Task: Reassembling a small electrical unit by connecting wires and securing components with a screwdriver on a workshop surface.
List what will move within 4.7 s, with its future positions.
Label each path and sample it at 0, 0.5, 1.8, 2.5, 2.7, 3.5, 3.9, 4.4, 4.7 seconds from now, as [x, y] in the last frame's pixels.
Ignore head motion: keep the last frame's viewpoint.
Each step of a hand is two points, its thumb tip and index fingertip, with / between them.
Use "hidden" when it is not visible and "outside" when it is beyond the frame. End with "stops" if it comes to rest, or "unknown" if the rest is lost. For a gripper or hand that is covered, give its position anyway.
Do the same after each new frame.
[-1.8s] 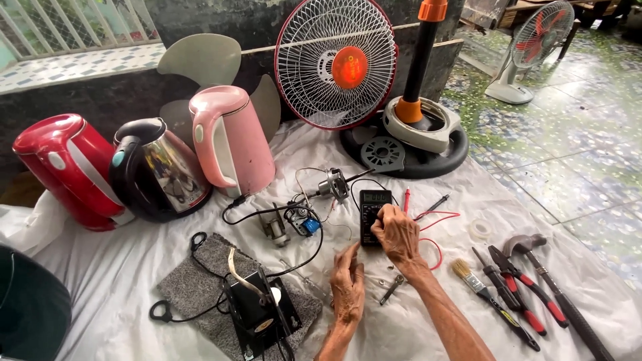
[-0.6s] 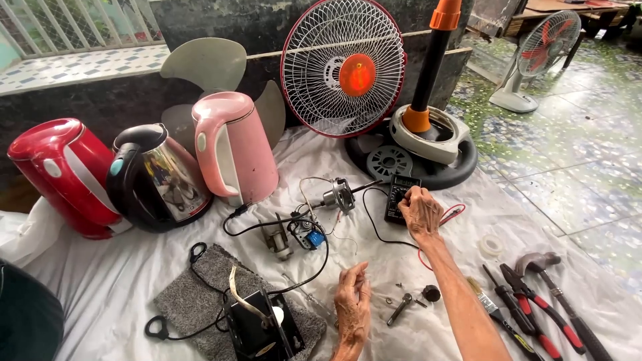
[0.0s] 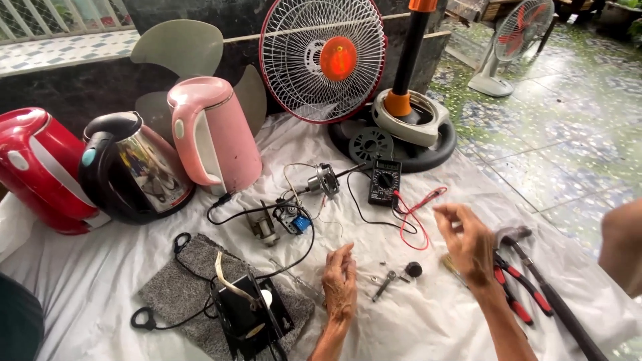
black electrical unit with bracket and cords: [251, 314] [251, 314] [248, 308] [242, 307] [222, 305] [236, 306] [257, 308] stops
clear-handled screwdriver: [299, 282] [299, 282] [311, 275] [310, 274] [312, 271] stops
left hand: [349, 259]/[349, 241] outside/[385, 358] [262, 330]/[222, 288] [240, 333]/[226, 300] [214, 336]/[210, 306] [239, 339]/[222, 286] [253, 338]/[235, 286] stops
right hand: [438, 225]/[435, 221] [407, 319]/[402, 311] [321, 283]/[324, 272] [317, 282]/[322, 273] [320, 281]/[323, 271] [320, 278]/[323, 269] [317, 280]/[322, 271] stops

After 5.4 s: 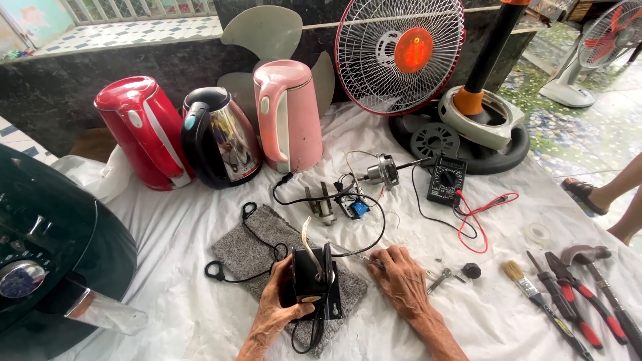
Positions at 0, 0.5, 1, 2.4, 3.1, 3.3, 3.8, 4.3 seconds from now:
black electrical unit with bracket and cords: [313, 279] [289, 276] [277, 263] [282, 266] [283, 264] [283, 264] [283, 264] [287, 268]
clear-handled screwdriver: [367, 260] [368, 263] [371, 260] [353, 278] [353, 278] [353, 278] [352, 278] [362, 284]
left hand: [313, 306]/[298, 254] [294, 296]/[291, 272] [262, 284]/[277, 265] [270, 280]/[282, 269] [268, 281]/[277, 266] [269, 280]/[279, 267] [269, 279]/[280, 267] [274, 285]/[288, 270]
right hand: [367, 266]/[373, 260] [370, 265]/[375, 259] [378, 269]/[380, 258] [370, 284]/[362, 273] [371, 284]/[363, 271] [370, 284]/[362, 272] [369, 285]/[360, 272] [371, 297]/[365, 284]

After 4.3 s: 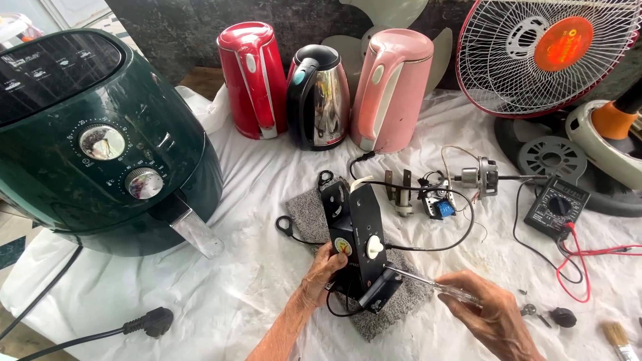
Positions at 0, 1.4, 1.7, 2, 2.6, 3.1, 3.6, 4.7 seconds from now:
black electrical unit with bracket and cords: [359, 243] [365, 252] [365, 251] [367, 251] [367, 255] stops
clear-handled screwdriver: [433, 285] [431, 293] [425, 292] [426, 295] [427, 296] [423, 289] [427, 296] [428, 298]
left hand: [346, 255]/[357, 245] [352, 263]/[360, 229] [352, 263]/[358, 227] [353, 264]/[355, 227] [356, 267]/[363, 234] stops
right hand: [440, 301]/[437, 286] [430, 305]/[431, 283] [431, 302]/[429, 290] [427, 298]/[427, 306] [425, 302]/[427, 304] [431, 299]/[429, 291] [426, 305]/[425, 297] [428, 310]/[429, 297]

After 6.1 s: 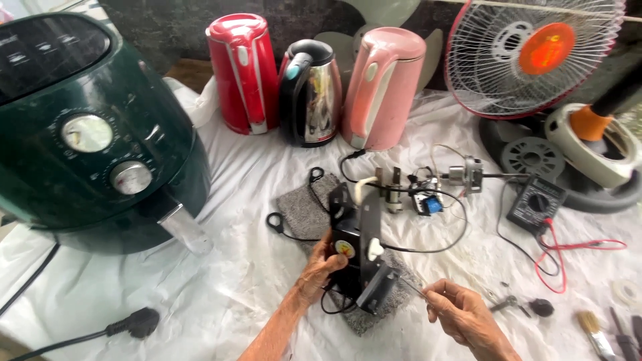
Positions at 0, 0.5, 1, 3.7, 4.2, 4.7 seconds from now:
black electrical unit with bracket and cords: [358, 246] [344, 244] [364, 257] hidden hidden [357, 245]
clear-handled screwdriver: [423, 296] [434, 282] [432, 278] [420, 275] stops
left hand: [340, 256]/[345, 223] [338, 266]/[332, 237] [364, 283]/[345, 227] unknown
right hand: [427, 290]/[422, 294] [430, 288]/[433, 277] [429, 283]/[433, 277] [422, 277]/[425, 278] unknown

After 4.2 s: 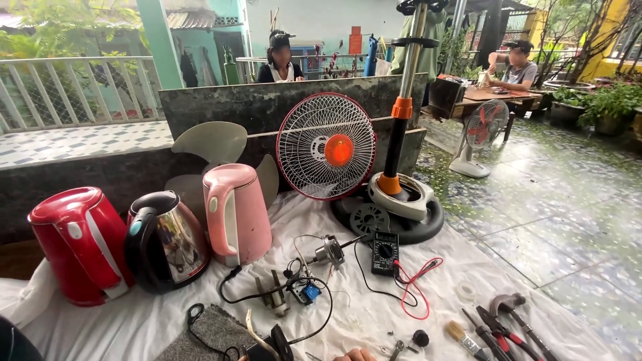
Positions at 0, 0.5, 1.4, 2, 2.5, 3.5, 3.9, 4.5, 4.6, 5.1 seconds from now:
black electrical unit with bracket and cords: hidden [275, 357] outside outside [272, 353] [275, 356] [269, 360] [261, 359] [267, 358] [273, 356]
clear-handled screwdriver: [328, 358] [328, 360] outside stops
long metal bolt: [395, 352] [395, 352] [395, 352] [386, 347] [377, 344] outside outside outside outside outside

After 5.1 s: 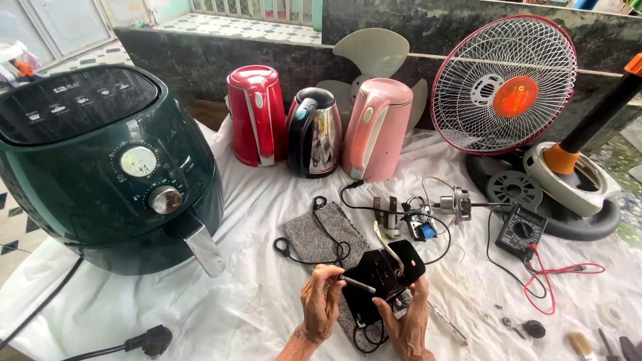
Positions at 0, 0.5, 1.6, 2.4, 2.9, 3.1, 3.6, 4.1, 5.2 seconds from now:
long metal bolt: [357, 284] [370, 277] [402, 271] [407, 268] [400, 272] [401, 272] [404, 269] [402, 269] hidden
left hand: [340, 282]/[340, 273] [352, 272]/[353, 267] [390, 280]/[382, 276] [392, 280]/[383, 248] [372, 271]/[372, 249] [373, 267]/[372, 245] [401, 308]/[368, 252] [397, 303]/[362, 253] [396, 300]/[365, 256]
right hand: [376, 298]/[416, 267] [378, 299]/[412, 269] [380, 301]/[412, 270] [380, 302]/[411, 274] [379, 302]/[410, 275] [379, 302]/[412, 274] [381, 302]/[411, 273] [419, 288]/[431, 275] [378, 280]/[376, 277]

